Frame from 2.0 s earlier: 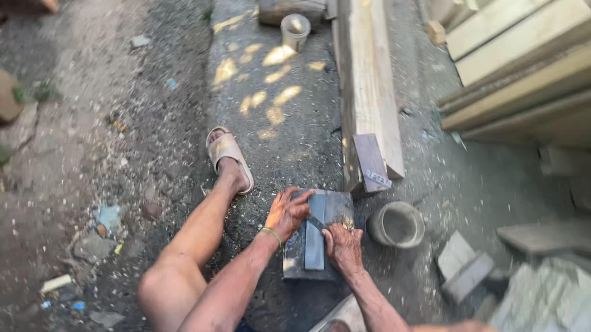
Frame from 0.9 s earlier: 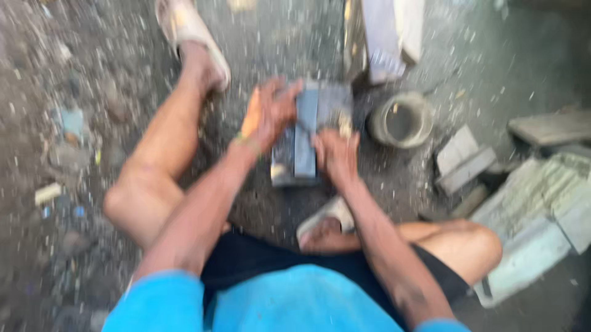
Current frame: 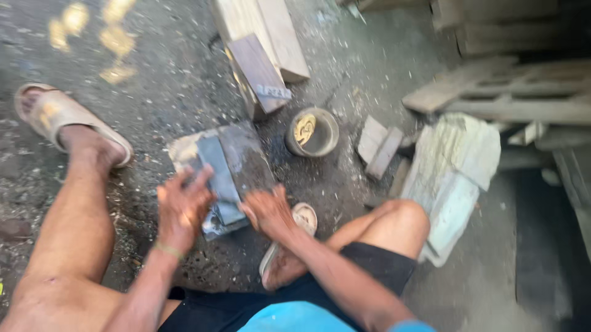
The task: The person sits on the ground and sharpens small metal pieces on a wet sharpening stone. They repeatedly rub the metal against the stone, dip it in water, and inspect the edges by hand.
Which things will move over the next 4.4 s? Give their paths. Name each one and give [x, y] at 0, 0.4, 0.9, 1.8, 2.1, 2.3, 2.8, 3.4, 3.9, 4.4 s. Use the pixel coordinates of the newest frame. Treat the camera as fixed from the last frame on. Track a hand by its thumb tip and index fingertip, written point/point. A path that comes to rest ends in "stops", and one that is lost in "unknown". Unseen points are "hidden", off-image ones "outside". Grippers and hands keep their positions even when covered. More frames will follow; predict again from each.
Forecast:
slotted metal planer blade: [228, 202] [273, 174] [320, 145] [244, 208] [245, 212] [245, 211] [241, 213] [249, 228] [233, 180] [246, 226]
left hand: [211, 193]/[215, 188] [222, 211]/[206, 187] [202, 208]/[195, 193] [231, 211]/[230, 203] [230, 213]/[227, 205] [230, 216]/[229, 208] [215, 192]/[218, 173] [222, 205]/[223, 189] [233, 239]/[242, 225] [221, 210]/[225, 192]
right hand: [237, 201]/[245, 199] [320, 137]/[322, 137] [324, 147]/[328, 153] [255, 214]/[264, 211] [257, 218]/[265, 215] [259, 216]/[267, 214] [252, 203]/[256, 200] [258, 213]/[258, 212] [259, 207]/[263, 208] [256, 217]/[255, 215]

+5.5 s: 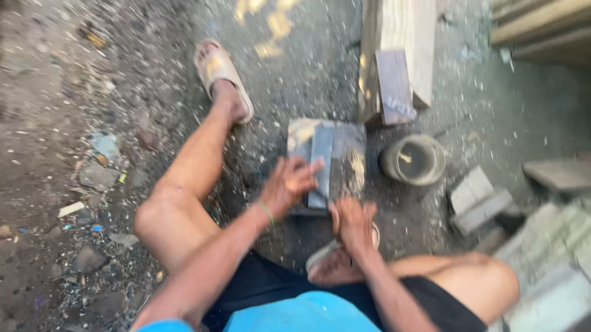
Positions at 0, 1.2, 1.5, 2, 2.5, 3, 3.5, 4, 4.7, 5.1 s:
slotted metal planer blade: [321, 197] [322, 158] [326, 146] [317, 206] [322, 168] [316, 230] [337, 209] [329, 255] hidden hidden
left hand: [302, 181]/[312, 177] [302, 173]/[312, 164] [303, 186]/[312, 171] [309, 175]/[311, 173] [308, 181]/[310, 178] [304, 198]/[304, 184] [311, 228]/[312, 206] [316, 262]/[313, 250] [330, 244]/[336, 216] [321, 215]/[325, 192]
right hand: [332, 194]/[335, 196] [329, 195]/[332, 198] [332, 186]/[336, 190] [329, 194]/[332, 194] [331, 199]/[337, 203] [327, 217]/[332, 218] [352, 208]/[346, 227] [351, 268]/[350, 255] [380, 234]/[379, 224] [404, 169]/[398, 166]

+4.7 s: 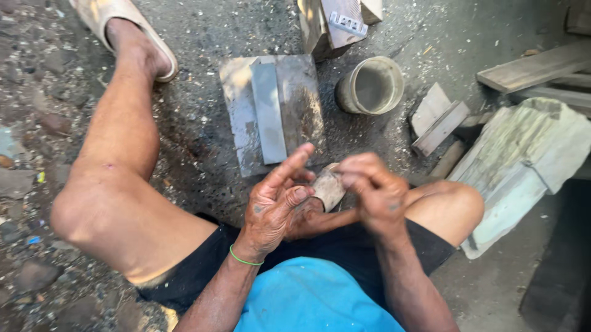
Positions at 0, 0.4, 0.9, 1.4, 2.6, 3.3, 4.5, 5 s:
slotted metal planer blade: hidden hidden hidden [299, 105] [265, 157] [279, 157] [263, 159] [279, 167]
left hand: [301, 193]/[302, 161] [286, 163]/[286, 136] [323, 108]/[324, 100] [288, 104]/[294, 110] [266, 153]/[257, 145] [271, 159]/[271, 135] [247, 150]/[256, 155] [251, 154]/[272, 160]
right hand: [354, 171]/[351, 161] [371, 96]/[364, 94] [376, 90]/[374, 79] [316, 128]/[317, 113] [277, 159]/[283, 145] [292, 151]/[283, 150] [274, 163]/[275, 156] [302, 176]/[302, 163]

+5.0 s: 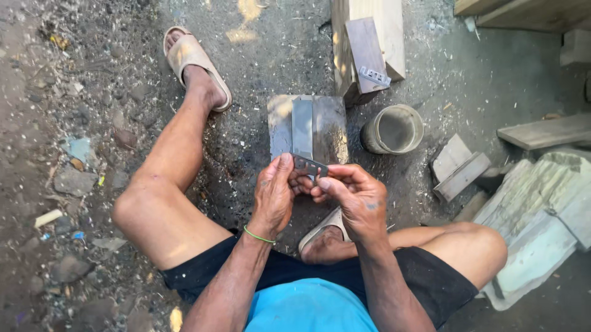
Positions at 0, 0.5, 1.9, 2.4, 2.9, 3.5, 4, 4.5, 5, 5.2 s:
slotted metal planer blade: [308, 167] [363, 173] [301, 164] [287, 124] [286, 119] [286, 112] [291, 138] [296, 164] [295, 119] [294, 119]
left hand: [286, 153]/[303, 161] [330, 149]/[363, 165] [286, 158]/[291, 173] [280, 132]/[283, 139] [272, 112]/[277, 122] [279, 111]/[282, 119] [287, 128]/[285, 132] [288, 136]/[288, 145] [296, 138]/[293, 144] [298, 132]/[297, 139]
right hand: [328, 175]/[329, 165] [374, 204]/[391, 189] [315, 161]/[313, 157] [304, 146]/[300, 142] [304, 125]/[300, 122] [298, 115]/[296, 111] [299, 125]/[297, 119] [303, 134]/[301, 128] [313, 138]/[312, 132] [314, 139]/[313, 133]

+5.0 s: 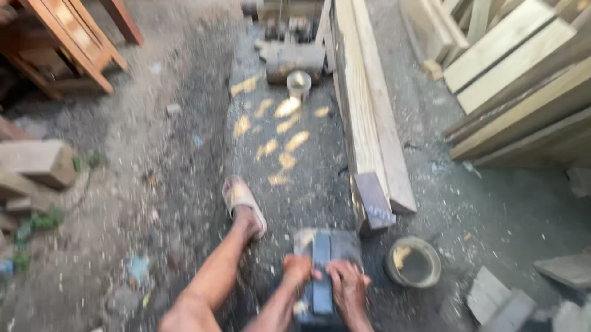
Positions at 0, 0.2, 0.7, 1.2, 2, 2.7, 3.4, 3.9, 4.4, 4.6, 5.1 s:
slotted metal planer blade: [319, 267] [319, 268] [318, 270] [321, 288] [327, 320] [321, 318] [321, 326] [319, 301] [320, 291] [329, 328] [323, 271]
left hand: [321, 287]/[319, 294] [323, 282]/[323, 288] [312, 281]/[315, 288] [309, 284]/[311, 287] [312, 277]/[314, 284] [310, 305]/[312, 316] [311, 304]/[311, 312] [306, 301]/[314, 316] [309, 293]/[315, 311] [318, 311]/outside [315, 322]/outside
right hand: [337, 289]/[336, 282] [338, 289]/[337, 282] [333, 288]/[332, 281] [333, 292]/[331, 285] [333, 298]/[330, 292] [329, 304]/[327, 298] [332, 313]/[328, 306] [330, 311]/[328, 308] [335, 314]/[332, 311] [340, 321]/[337, 314] [338, 307]/[335, 302]

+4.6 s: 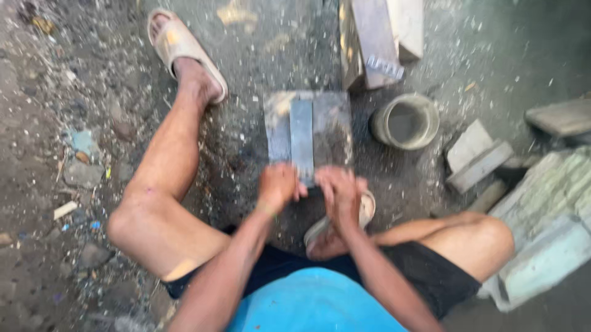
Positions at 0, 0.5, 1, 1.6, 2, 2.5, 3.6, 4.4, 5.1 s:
slotted metal planer blade: [307, 177] [301, 118] [291, 122] [302, 160] [310, 176] [302, 159] [306, 160] [303, 184] [307, 189]
left hand: [295, 161]/[297, 179] [292, 169]/[295, 181] [276, 120]/[283, 131] [285, 158]/[293, 169] [294, 173]/[301, 184] [288, 168]/[296, 180] [290, 159]/[298, 174] [288, 158]/[296, 175] [295, 157]/[298, 172]
right hand: [319, 172]/[316, 166] [317, 157]/[314, 153] [355, 122]/[358, 114] [368, 137]/[366, 129] [321, 187]/[319, 175] [321, 184]/[317, 181] [324, 174]/[322, 170] [315, 169]/[314, 166] [324, 174]/[321, 170]

